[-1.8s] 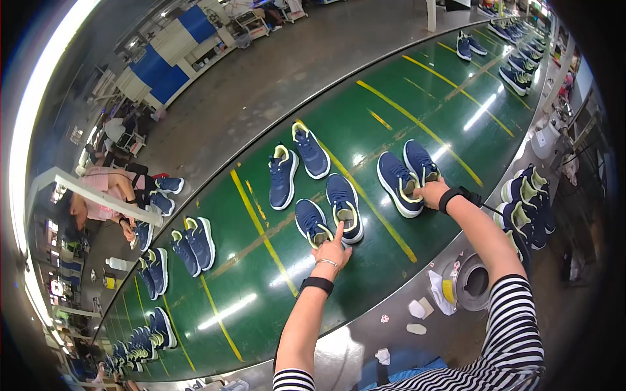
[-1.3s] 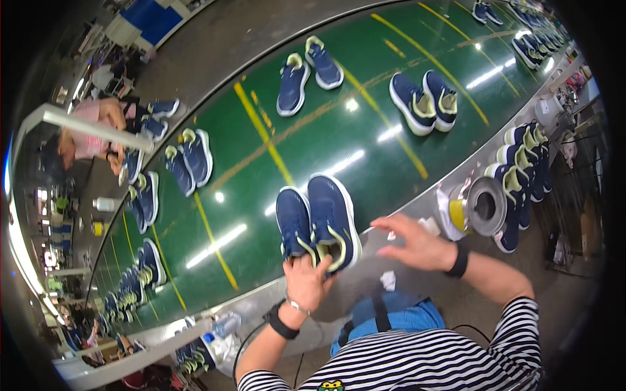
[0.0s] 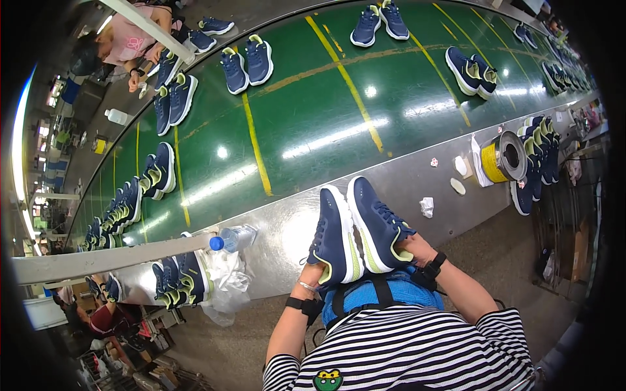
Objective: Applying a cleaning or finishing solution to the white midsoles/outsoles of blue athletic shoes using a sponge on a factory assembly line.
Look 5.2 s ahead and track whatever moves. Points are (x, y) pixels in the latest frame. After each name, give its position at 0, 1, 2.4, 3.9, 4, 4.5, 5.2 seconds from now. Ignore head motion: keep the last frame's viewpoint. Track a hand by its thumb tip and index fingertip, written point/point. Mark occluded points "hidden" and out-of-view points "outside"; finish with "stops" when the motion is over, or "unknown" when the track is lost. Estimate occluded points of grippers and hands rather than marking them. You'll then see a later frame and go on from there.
navy athletic shoe with white sole: (335, 237) (344, 235) (340, 235) (334, 226) (332, 225) (329, 225) (342, 229)
navy athletic shoe with white sole: (378, 225) (394, 211) (394, 211) (391, 219) (390, 216) (382, 215) (378, 215)
small white wiping cloth: (426, 206) (352, 225) (432, 201) stops
left hand: (329, 253)/(331, 241) (340, 254)/(342, 246) (331, 263)/(332, 259) (325, 263)/(306, 229) (325, 261)/(299, 230) (326, 261)/(301, 235) (320, 232)/(322, 226)
right hand: (391, 244)/(385, 224) (359, 219)/(355, 215) (439, 199)/(435, 187) (403, 243)/(408, 202) (402, 237)/(409, 198) (400, 237)/(405, 199) (398, 205)/(389, 200)

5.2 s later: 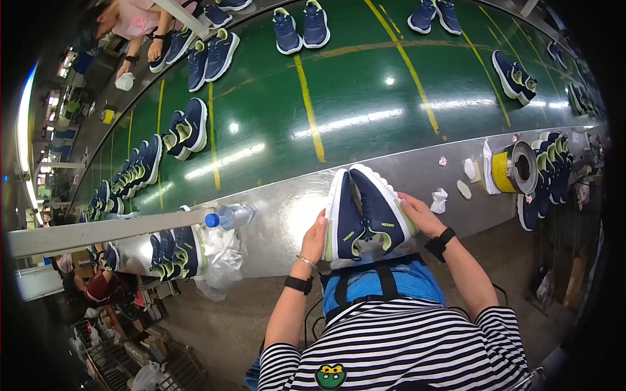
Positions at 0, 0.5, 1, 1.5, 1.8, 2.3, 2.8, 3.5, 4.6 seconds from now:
navy athletic shoe with white sole: (380, 207) (385, 202) (379, 205) (382, 196) (387, 189) (385, 190) (384, 191) (392, 195) (399, 190)
small white wiping cloth: (439, 200) (434, 207) (392, 200) (400, 190) (402, 180) (390, 170) (393, 175) (482, 159) (433, 177)
left hand: (320, 217)/(323, 212) (386, 245)/(389, 220) (395, 258)/(381, 234) (413, 230)/(399, 230) (414, 226)/(403, 229) (411, 226)/(400, 241) (413, 225)/(398, 244) (402, 226)/(388, 243) (410, 228)/(395, 242)
right hand: (401, 200)/(393, 194) (434, 207)/(432, 197) (398, 204)/(395, 199) (409, 197)/(403, 187) (407, 181)/(401, 178) (397, 176)/(391, 175) (397, 176)/(393, 175) (481, 168)/(480, 165) (430, 186)/(427, 179)

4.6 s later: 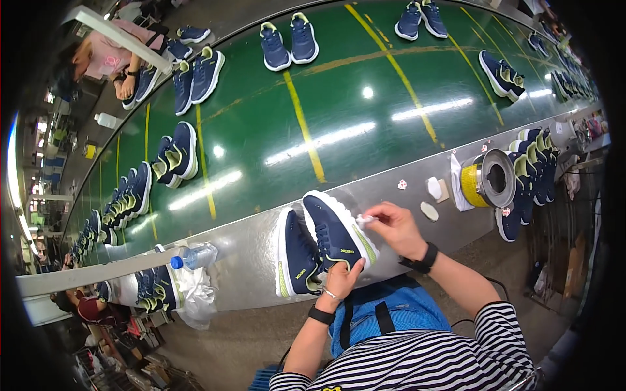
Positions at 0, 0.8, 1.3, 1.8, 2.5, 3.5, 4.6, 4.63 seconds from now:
navy athletic shoe with white sole: (337, 230) (335, 233) (339, 233) (336, 234) (336, 256) stops
small white wiping cloth: (364, 220) (347, 225) (316, 196) (337, 216) (300, 211) (280, 226) (275, 272) (276, 273)
left hand: (362, 261)/(349, 275) (365, 265)/(350, 282) (367, 263)/(355, 280) (364, 263)/(353, 278) (299, 288)/(277, 275) (289, 275)/(280, 255) (281, 270)/(282, 249) (280, 270)/(282, 249)
right hand: (372, 222)/(368, 215) (352, 218)/(348, 217) (319, 196)/(319, 192) (341, 209)/(338, 207) (305, 212)/(303, 209) (287, 230)/(281, 226) (286, 273)/(281, 271) (286, 277)/(280, 275)

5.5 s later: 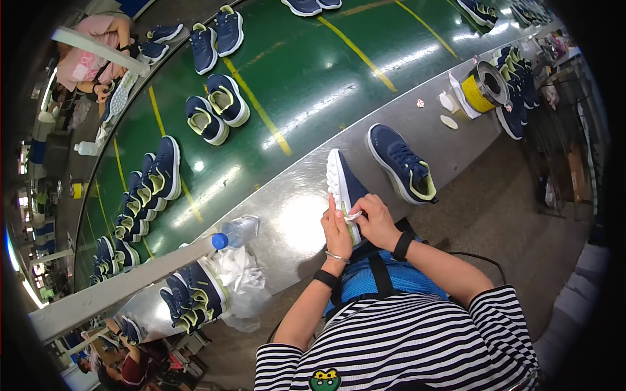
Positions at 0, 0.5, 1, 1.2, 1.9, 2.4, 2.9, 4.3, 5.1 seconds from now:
navy athletic shoe with white sole: (344, 191) (341, 187) (343, 193) (342, 190) (337, 196) (334, 197) (327, 206) (311, 203) (337, 159)
navy athletic shoe with white sole: (401, 164) (401, 164) (401, 164) (401, 164) (401, 164) (401, 164) (401, 164) (385, 164) (391, 139)
small white wiping cloth: (352, 216) (343, 206) (350, 221) (343, 210) (342, 222) (334, 214) (372, 248) (421, 145) (421, 145)
left hand: (338, 213)/(329, 196) (338, 215)/(330, 198) (336, 217)/(327, 201) (337, 218)/(328, 200) (331, 219)/(321, 204) (328, 220)/(318, 204) (302, 217)/(313, 203) (278, 212)/(300, 198) (317, 198)/(326, 173)
right hand: (355, 214)/(357, 213) (351, 205)/(353, 205) (353, 220)/(356, 222) (350, 207)/(354, 209) (349, 218)/(350, 219) (340, 210)/(342, 212) (370, 245)/(371, 240) (400, 173)/(387, 160) (404, 164)/(391, 142)

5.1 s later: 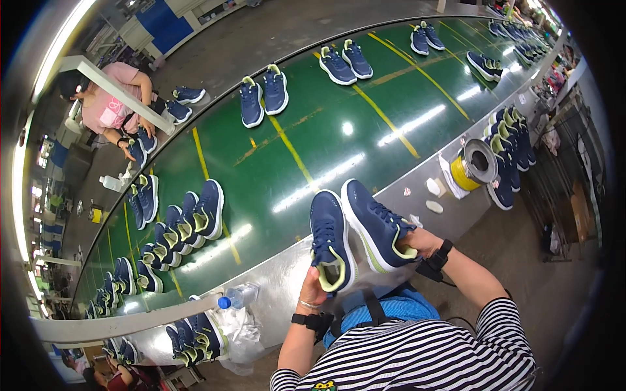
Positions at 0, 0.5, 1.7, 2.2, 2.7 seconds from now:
navy athletic shoe with white sole: (331, 240) (349, 143) (333, 137) stops
navy athletic shoe with white sole: (377, 225) (376, 135) (353, 121) stops
navy athletic shoe with white sole: (192, 218) (192, 218) (291, 239) (309, 265) (310, 255)
navy athletic shoe with white sole: (209, 209) (209, 209) (324, 229) (342, 252) (338, 238)
left hand: (315, 269)/(326, 251) (355, 162)/(344, 155) (341, 283)/(330, 277) (323, 297)/(307, 289) (318, 284)/(317, 274)
right hand: (391, 244)/(381, 227) (392, 150)/(388, 133) (341, 264)/(345, 229) (357, 281)/(362, 251) (361, 259)/(358, 235)

